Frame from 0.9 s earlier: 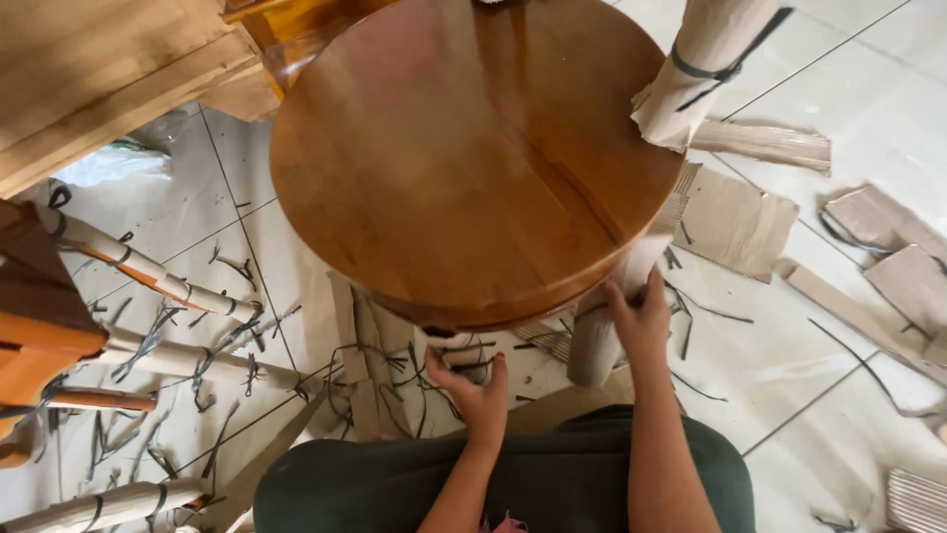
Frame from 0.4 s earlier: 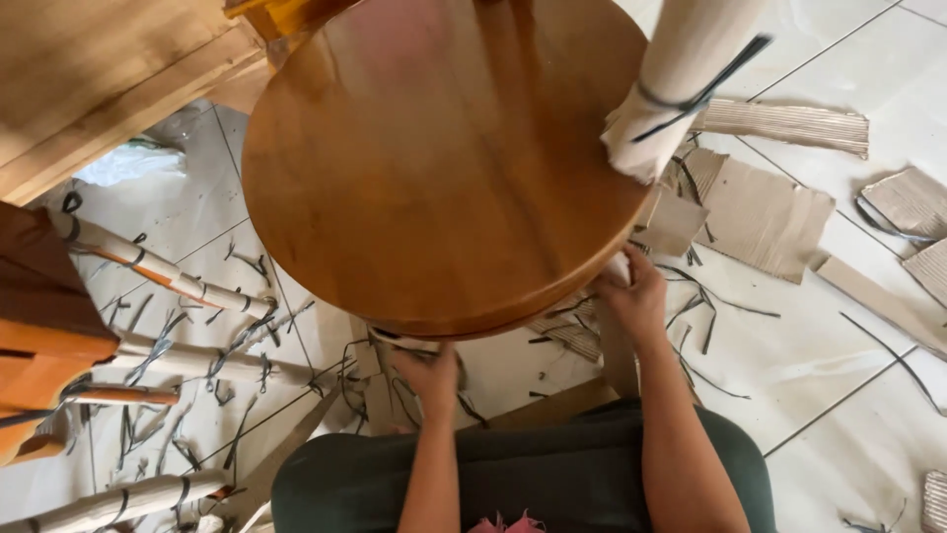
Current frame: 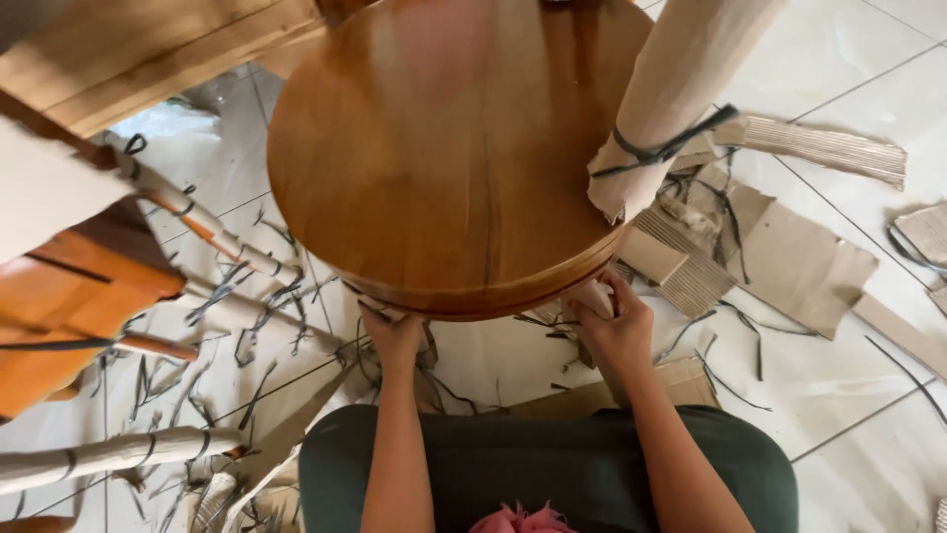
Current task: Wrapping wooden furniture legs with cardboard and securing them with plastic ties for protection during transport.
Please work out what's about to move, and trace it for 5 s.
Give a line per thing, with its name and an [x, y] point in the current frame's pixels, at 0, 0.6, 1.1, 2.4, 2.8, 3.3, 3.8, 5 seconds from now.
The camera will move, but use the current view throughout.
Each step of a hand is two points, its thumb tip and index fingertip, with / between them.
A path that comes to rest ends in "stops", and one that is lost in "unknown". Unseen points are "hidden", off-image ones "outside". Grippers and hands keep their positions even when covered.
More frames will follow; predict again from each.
round wooden table: [459, 148] [437, 174] stops
long cardboard wrapping strip: [602, 326] [606, 354] [580, 314] [580, 322] [582, 325] [579, 331] [517, 345] [489, 336]
black plastic tie: hidden hidden hidden [598, 338] [713, 327] [681, 376] [547, 366] [470, 419]
left hand: [431, 297]/[382, 277] [483, 367]/[440, 342] [566, 313]/[545, 288] [562, 306]/[561, 273] [566, 307]/[565, 271] [559, 313]/[547, 282] [506, 349]/[512, 325] [447, 442]/[437, 425]
right hand: [578, 302]/[598, 275] [609, 375]/[650, 381] [586, 321]/[619, 294] [621, 336]/[623, 310] [729, 335]/[711, 327] [718, 394]/[676, 379] [625, 394]/[610, 390] [491, 396]/[497, 356]

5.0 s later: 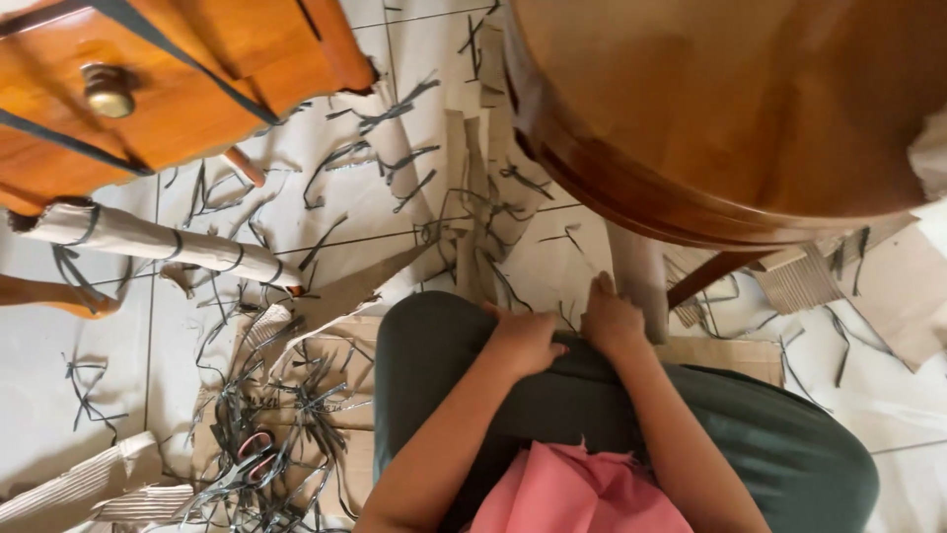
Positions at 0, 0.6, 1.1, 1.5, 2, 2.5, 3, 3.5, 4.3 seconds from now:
long cardboard wrapping strip: [636, 274] [636, 274] [636, 274] [636, 274] [636, 274] [563, 289] [610, 281] [675, 318] [726, 301]
black plastic tie: [506, 284] [490, 272] [478, 263] [494, 268] [598, 333] [617, 348] [690, 371] [696, 379] hidden
left hand: [569, 351]/[549, 330] [512, 329]/[496, 320] [509, 329]/[499, 323] [511, 330]/[498, 324] [583, 351]/[573, 332] [616, 306]/[554, 296] [629, 331]/[616, 299] [697, 341]/[660, 281] [753, 280]/[735, 259]
right hand: [583, 319]/[597, 283] [440, 282]/[425, 261] [498, 272]/[498, 268] [510, 288]/[515, 284] [602, 315]/[626, 292] [607, 341]/[620, 336] [651, 348]/[681, 319] [669, 349]/[684, 347] [737, 266]/[751, 249]

